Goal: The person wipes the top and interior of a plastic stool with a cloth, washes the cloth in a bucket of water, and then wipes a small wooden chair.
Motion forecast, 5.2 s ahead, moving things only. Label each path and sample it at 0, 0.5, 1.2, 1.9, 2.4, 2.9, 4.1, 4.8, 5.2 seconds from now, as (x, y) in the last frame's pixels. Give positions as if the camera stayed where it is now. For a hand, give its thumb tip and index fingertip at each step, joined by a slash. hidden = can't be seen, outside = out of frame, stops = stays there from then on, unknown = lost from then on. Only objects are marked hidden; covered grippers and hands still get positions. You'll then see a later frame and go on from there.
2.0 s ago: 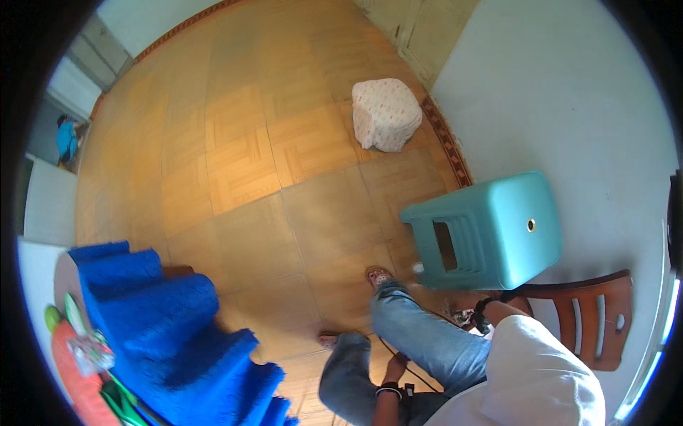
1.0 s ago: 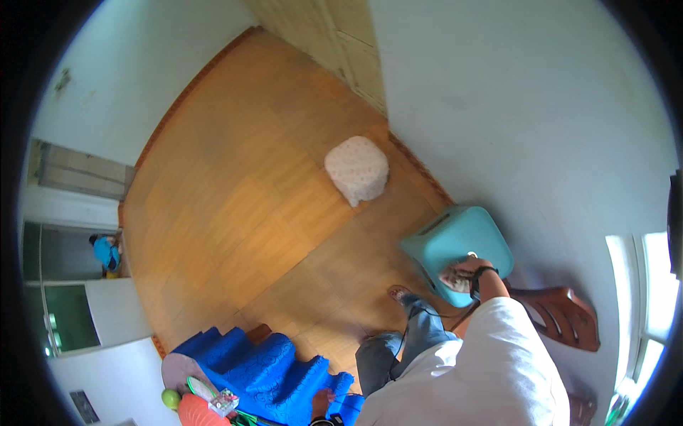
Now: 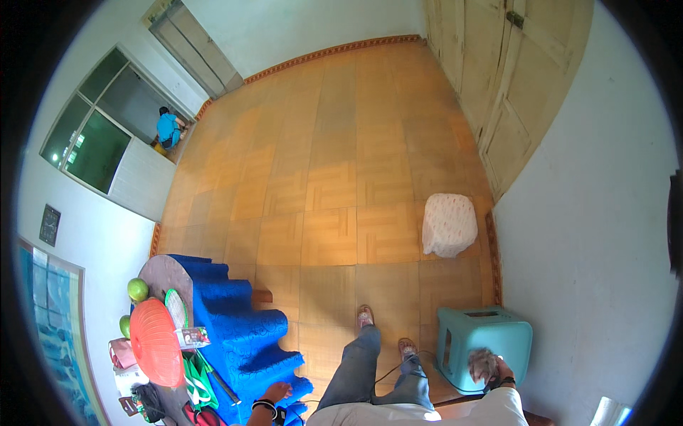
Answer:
teal plastic stool: (488, 345) (487, 352) (492, 368) (490, 368) (345, 300) (326, 246) (321, 227) (334, 230) (335, 224)
pink and grey cloth: (482, 365) (488, 348) (505, 360) (552, 362) (441, 279) (374, 229) (340, 245) (364, 232) (361, 221)
left hand: (288, 383)/(290, 389) (294, 383)/(297, 389) (308, 380)/(311, 386) (319, 379)/(322, 384) (317, 378)/(322, 383) (308, 373)/(313, 376) (320, 241)/(318, 246) (323, 245)/(319, 251) (321, 235)/(317, 241)
right hand: (494, 350)/(485, 347) (501, 340)/(492, 336) (520, 352)/(509, 346) (586, 366)/(577, 343) (450, 270)/(435, 243) (374, 215)/(363, 214) (342, 232)/(345, 235) (360, 244)/(353, 232) (359, 231)/(352, 221)

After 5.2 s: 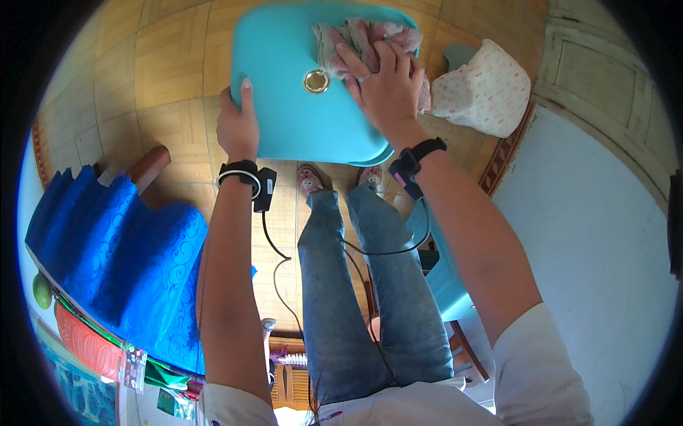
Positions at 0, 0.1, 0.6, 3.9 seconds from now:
teal plastic stool: (320, 85) (328, 76) (335, 70) (393, 60)
pink and grey cloth: (368, 53) (376, 44) (386, 36) (365, 90)
left hand: (250, 80)/(238, 85) (260, 77)/(247, 85) (264, 73)/(251, 82) unknown
right hand: (355, 75)/(345, 49) (364, 68)/(353, 42) (371, 57)/(362, 32) (366, 95)/(367, 81)

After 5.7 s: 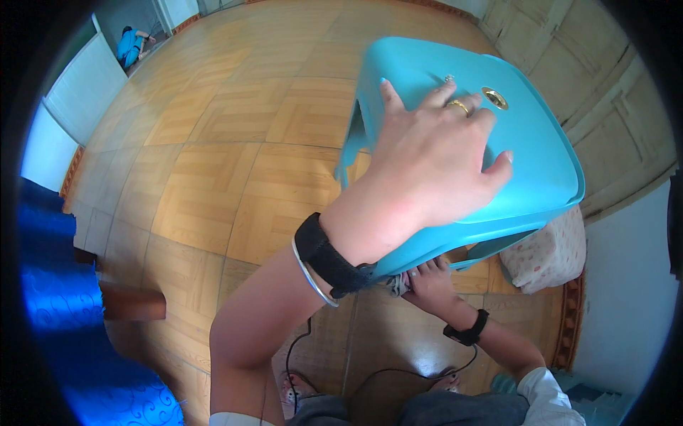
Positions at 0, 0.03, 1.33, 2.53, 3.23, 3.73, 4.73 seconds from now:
teal plastic stool: (470, 154) (468, 153) (470, 199) (458, 195) (463, 182) (453, 163) (453, 163)
pink and grey cloth: (400, 283) (402, 283) (405, 316) (447, 269) (413, 272) (390, 320) (371, 304)
left hand: (492, 155)/(480, 114) (492, 156)/(479, 116) (531, 165)/(502, 131) (521, 153)/(498, 138) (524, 149)/(502, 118) (323, 186)/(332, 182) (369, 321)/(369, 300)
right hand: (407, 286)/(407, 262) (410, 287)/(409, 263) (424, 298)/(403, 297) (460, 251)/(457, 253) (432, 257)/(417, 253) (431, 290)/(388, 295) (390, 318)/(374, 303)

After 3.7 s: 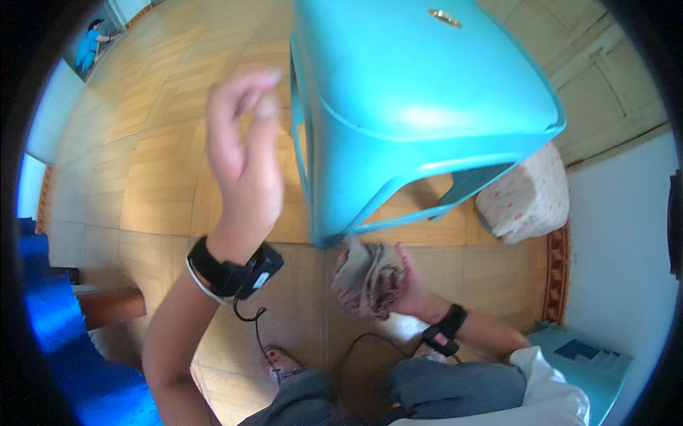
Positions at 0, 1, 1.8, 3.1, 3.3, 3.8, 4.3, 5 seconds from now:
teal plastic stool: (416, 106) (416, 106) (416, 106) (419, 91) (410, 85) (416, 88) stops
pink and grey cloth: (366, 277) (340, 262) (340, 276) (328, 153) (312, 181) (310, 161) (310, 127) (299, 178)
left hand: (251, 134)/(262, 128) (338, 281)/(336, 258) (343, 241)/(370, 236) (371, 190)/(352, 161) (344, 199)/(320, 175) (342, 182)/(306, 149) (316, 134)/(273, 89) (297, 182)/(285, 157)
right hand: (407, 240)/(361, 250) (363, 275)/(346, 261) (360, 267)/(346, 250) (374, 208)/(359, 179) (371, 209)/(355, 190) (376, 209)/(359, 176) (375, 210)/(357, 181) (372, 211)/(359, 186)

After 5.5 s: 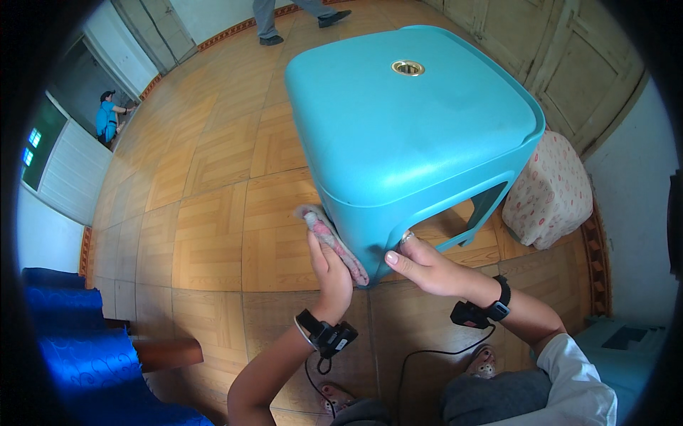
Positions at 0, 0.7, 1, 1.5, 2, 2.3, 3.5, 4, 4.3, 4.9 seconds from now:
teal plastic stool: (411, 138) (409, 140) (412, 141) (411, 163) (421, 167) (414, 169) (411, 178) (412, 176) stops
pink and grey cloth: (332, 241) (334, 243) (343, 253) (261, 200) (277, 135) (270, 133) (305, 220) (310, 229) (313, 222) (317, 226)
left hand: (321, 233)/(322, 215) (342, 254)/(320, 228) (329, 244)/(325, 228) (264, 225)/(249, 194) (278, 152)/(275, 117) (248, 125)/(264, 111) (301, 198)/(316, 205) (305, 203)/(320, 204) (302, 202)/(318, 199) (305, 210)/(314, 207)
right hand: (388, 256)/(374, 224) (382, 277)/(379, 226) (382, 274)/(378, 226) (432, 278)/(409, 270) (453, 286)/(429, 263) (453, 289)/(429, 267) (449, 294)/(431, 276) (450, 293)/(433, 275) (452, 293)/(435, 274) (454, 292)/(438, 264)

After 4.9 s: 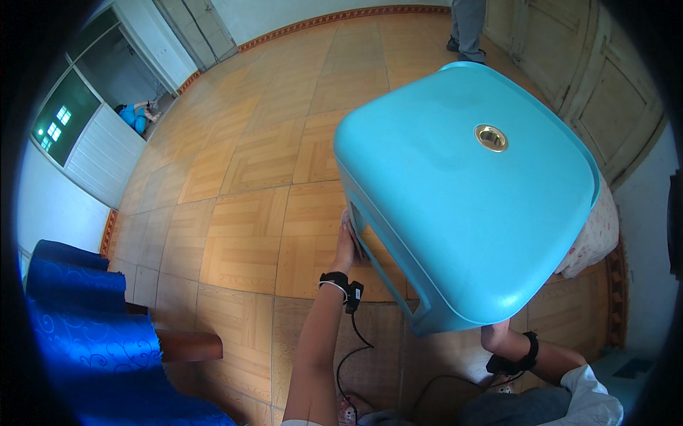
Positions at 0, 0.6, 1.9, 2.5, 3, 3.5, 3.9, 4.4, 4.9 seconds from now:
right hand: (491, 314)/(478, 287) (489, 314)/(477, 295) (488, 311)/(481, 301) (492, 316)/(484, 306) (488, 317)/(480, 305) (489, 313)/(481, 305) (490, 313)/(482, 304) stops

